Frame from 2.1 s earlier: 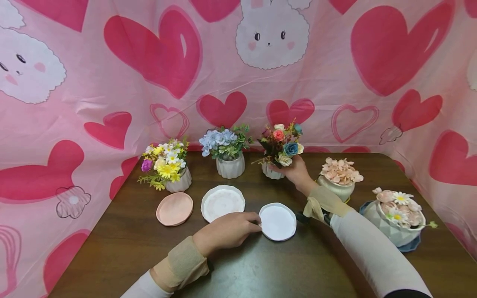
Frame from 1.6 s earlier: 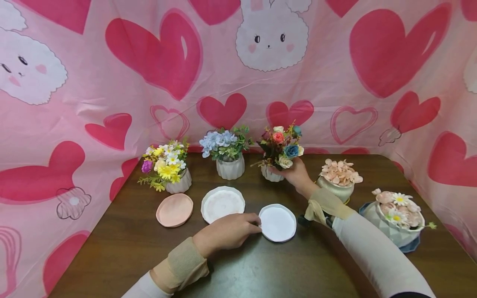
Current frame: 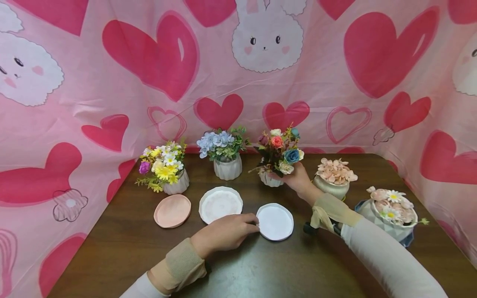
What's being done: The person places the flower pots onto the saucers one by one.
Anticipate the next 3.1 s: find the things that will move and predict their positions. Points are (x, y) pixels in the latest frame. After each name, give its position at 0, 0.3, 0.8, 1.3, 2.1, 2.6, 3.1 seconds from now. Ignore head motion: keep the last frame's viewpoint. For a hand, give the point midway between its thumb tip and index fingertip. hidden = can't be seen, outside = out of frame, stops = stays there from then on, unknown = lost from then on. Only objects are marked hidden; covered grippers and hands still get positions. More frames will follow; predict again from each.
white pot of multicolored roses: (277, 160) (278, 161) (280, 163) (282, 166) (282, 169) stops
right hand: (274, 163) (276, 164) (278, 166) (279, 169) (279, 174) (279, 175) (281, 182)

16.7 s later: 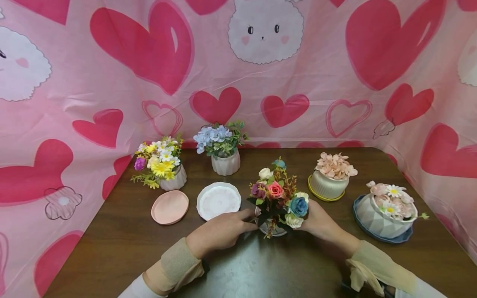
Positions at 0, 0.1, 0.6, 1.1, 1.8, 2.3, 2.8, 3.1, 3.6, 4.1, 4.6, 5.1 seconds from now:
white pot of multicolored roses: hidden (277, 203) (276, 203) (276, 203) (276, 203) (277, 203) (277, 196) (278, 188) (279, 176) (281, 168) (283, 164) (283, 163)
small smooth white saucer: (274, 230) (274, 230) (275, 230) (275, 230) (275, 230) (275, 230) (274, 223) (275, 215) (276, 202) (279, 193) (280, 189) (280, 187)
left hand: (250, 233) (250, 233) (250, 233) (250, 233) (250, 233) (252, 233) (253, 224) (254, 216) (256, 202) (259, 194) (261, 189) (261, 188)

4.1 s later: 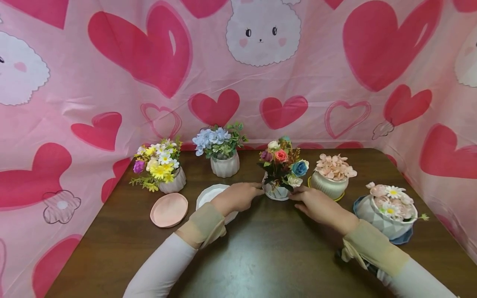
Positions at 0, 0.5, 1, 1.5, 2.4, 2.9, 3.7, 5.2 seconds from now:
larger scalloped white saucer: (209, 197) (209, 197) (209, 197) (209, 197) (209, 197) (222, 205) (234, 215) (245, 223)
left hand: (258, 196) (261, 191) (260, 190) (250, 188) (211, 171) (209, 164) (214, 159) (224, 159)
right hand: (294, 203) (295, 199) (295, 197) (292, 204) (240, 234) (232, 234) (251, 240) (271, 251)

